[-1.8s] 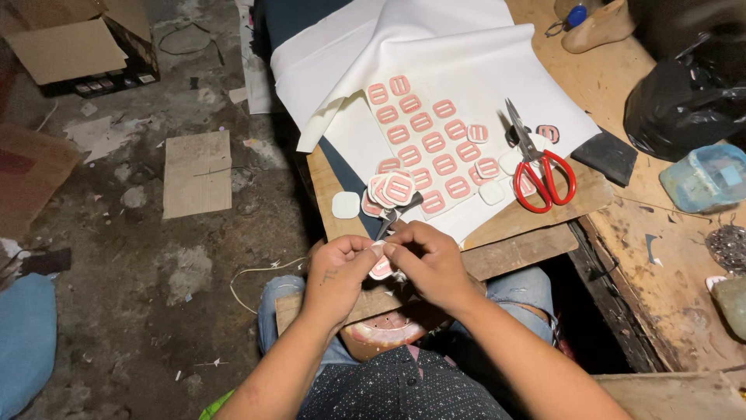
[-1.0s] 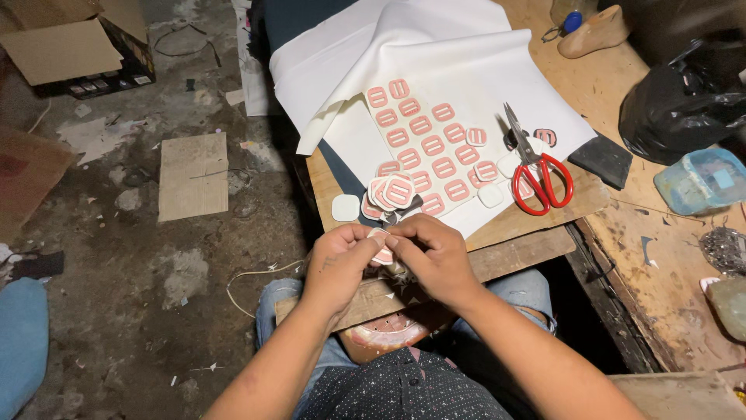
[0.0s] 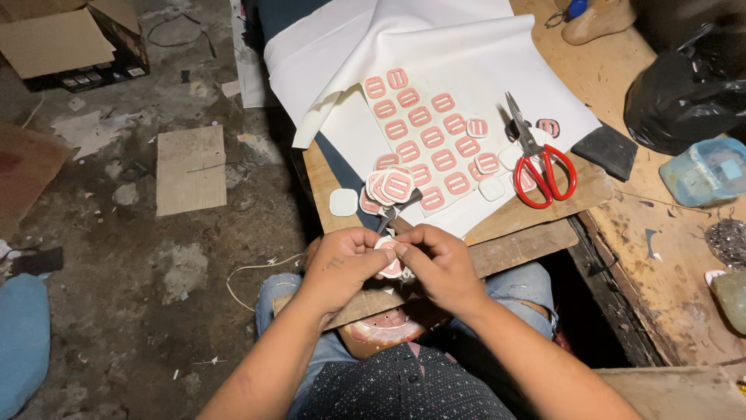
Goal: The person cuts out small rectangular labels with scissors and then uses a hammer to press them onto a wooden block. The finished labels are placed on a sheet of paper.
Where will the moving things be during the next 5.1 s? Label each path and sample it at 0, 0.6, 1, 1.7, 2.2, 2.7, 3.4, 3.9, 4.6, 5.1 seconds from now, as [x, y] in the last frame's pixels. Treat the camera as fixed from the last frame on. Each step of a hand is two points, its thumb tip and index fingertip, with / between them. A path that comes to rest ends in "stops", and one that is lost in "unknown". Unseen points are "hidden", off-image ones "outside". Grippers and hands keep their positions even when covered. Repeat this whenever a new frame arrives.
pink and white rounded label: [389, 258] [404, 250] [409, 254] [417, 245] [426, 256] [425, 257] [337, 276] [328, 292] [333, 328] [342, 328]
hammer with wooden handle: [403, 228] [403, 228] [403, 228] [403, 228] [403, 228] [403, 228] [462, 256] [478, 262] [357, 254] [333, 253]
left hand: [389, 253]/[390, 253] [407, 251]/[405, 244] [414, 258]/[413, 253] [425, 246]/[425, 242] [424, 256]/[428, 249] [423, 251]/[428, 245] [332, 274]/[331, 264] [321, 295]/[322, 284] [326, 328]/[325, 318] [335, 323]/[331, 319]
right hand: [401, 251]/[397, 247] [419, 247]/[415, 243] [422, 254]/[418, 252] [434, 246]/[430, 242] [439, 252]/[436, 250] [439, 249]/[438, 246] [471, 296]/[476, 247] [506, 287]/[502, 250] [368, 309]/[365, 282] [354, 307]/[355, 281]

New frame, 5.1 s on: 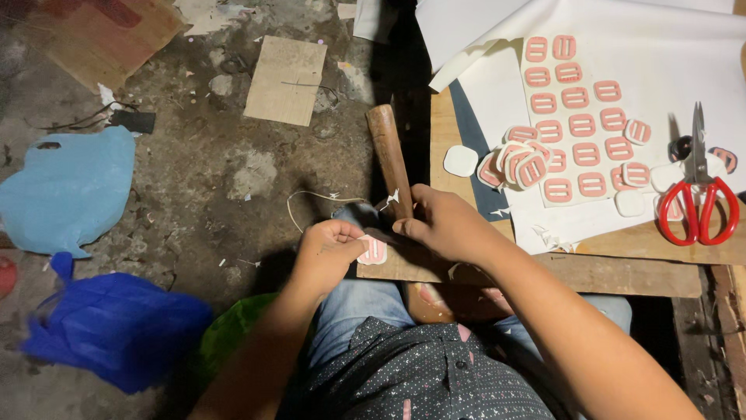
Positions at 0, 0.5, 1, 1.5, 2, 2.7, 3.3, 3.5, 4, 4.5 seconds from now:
hammer with wooden handle: [394, 175] [385, 181] [380, 182] [369, 176] [373, 188] [362, 185] [366, 187] [367, 191] stops
left hand: [367, 242]/[365, 238] [364, 243]/[361, 237] [360, 239]/[357, 239] [358, 241]/[354, 239] [354, 248]/[355, 242] [358, 249]/[361, 245] [356, 247]/[355, 245] [355, 250]/[354, 247] [356, 256]/[356, 254] [356, 250]/[358, 251]
right hand: [397, 228]/[405, 208] [390, 233]/[406, 211] [388, 234]/[405, 211] [380, 230]/[390, 203] [390, 241]/[396, 212] [382, 236]/[391, 209] [390, 237]/[394, 208] [393, 242]/[399, 214] [391, 247]/[398, 221] [391, 247]/[399, 221]

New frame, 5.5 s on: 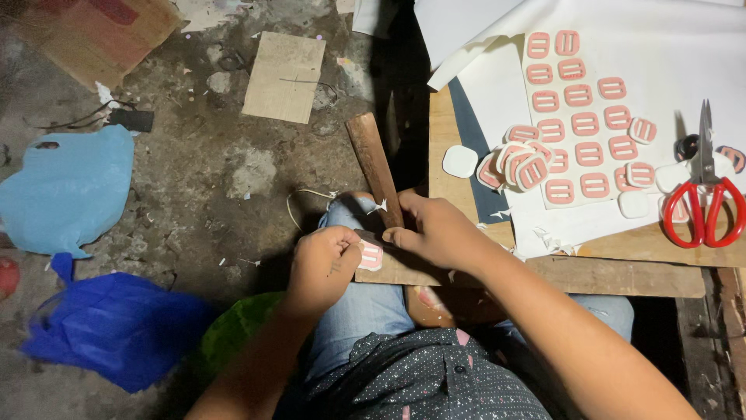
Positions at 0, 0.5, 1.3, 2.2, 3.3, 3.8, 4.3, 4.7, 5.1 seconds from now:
hammer with wooden handle: [379, 178] [381, 189] [370, 190] [381, 188] [365, 186] [364, 194] [369, 195] [371, 188] [377, 189]
right hand: [389, 238]/[397, 213] [394, 249]/[405, 227] [393, 243]/[400, 220] [393, 247]/[402, 227] [387, 243]/[394, 218] [391, 249]/[396, 224] [394, 249]/[402, 226] [389, 245]/[395, 220] [391, 249]/[405, 229]

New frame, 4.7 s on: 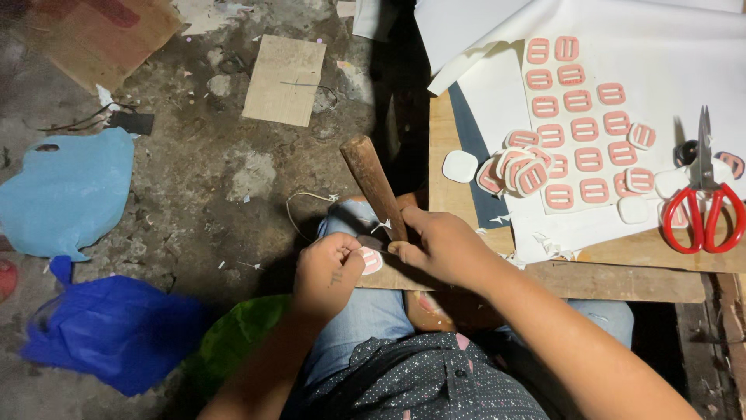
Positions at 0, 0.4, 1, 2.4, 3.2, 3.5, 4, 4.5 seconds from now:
hammer with wooden handle: [378, 194] [384, 195] [384, 191] [367, 195] [356, 193] [356, 192] [361, 208] [358, 209]

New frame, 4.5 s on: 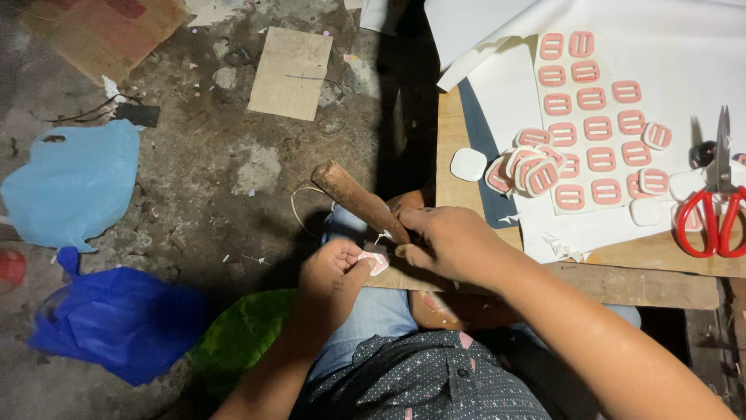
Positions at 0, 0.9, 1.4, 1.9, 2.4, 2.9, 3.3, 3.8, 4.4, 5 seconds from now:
pink and white rounded label: [373, 262] [384, 252] [412, 254] [409, 263] [404, 256] [403, 255] [404, 253] [405, 255] [400, 262] [401, 264]
hammer with wooden handle: [367, 207] [537, 274] [523, 286] [479, 298] [478, 276] [471, 275] [483, 284] [476, 275] [468, 280] [467, 287]
left hand: [376, 262]/[371, 263] [387, 251]/[375, 251] [415, 270]/[413, 257] [413, 282]/[410, 268] [415, 276]/[401, 262] [406, 271]/[400, 260] [416, 271]/[398, 265] [402, 267]/[407, 247] [408, 273]/[398, 248] [407, 285]/[396, 253]
right hand: [406, 254]/[412, 231] [487, 269]/[487, 230] [497, 293]/[498, 253] [457, 295]/[454, 264] [458, 283]/[463, 269] [452, 281]/[451, 264] [457, 284]/[458, 263] [464, 281]/[467, 280] [449, 291]/[453, 283] [448, 296]/[448, 291]

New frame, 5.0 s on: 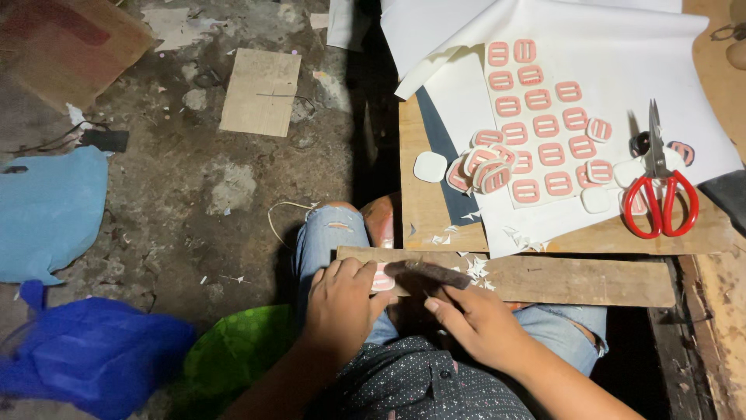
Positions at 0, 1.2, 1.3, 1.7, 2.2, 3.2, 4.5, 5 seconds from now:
pink and white rounded label: [381, 276] [400, 281] [399, 282] [397, 276] [405, 257] [424, 259] [490, 287] [584, 268]
hammer with wooden handle: [449, 294] [480, 310] [468, 312] [479, 311] [505, 289] [523, 262] [493, 269] [493, 269]
left hand: [389, 297]/[376, 266] [401, 292]/[396, 273] [399, 297]/[397, 271] [393, 285]/[397, 273] [405, 256]/[415, 259] [411, 256]/[429, 267] [488, 352]/[494, 348] unknown
right hand: [431, 305]/[431, 300] [462, 312]/[458, 287] [452, 315]/[447, 284] [465, 309]/[468, 265] [495, 287]/[489, 257] [510, 277]/[509, 244] [501, 295]/[493, 276] [591, 274]/[591, 260]

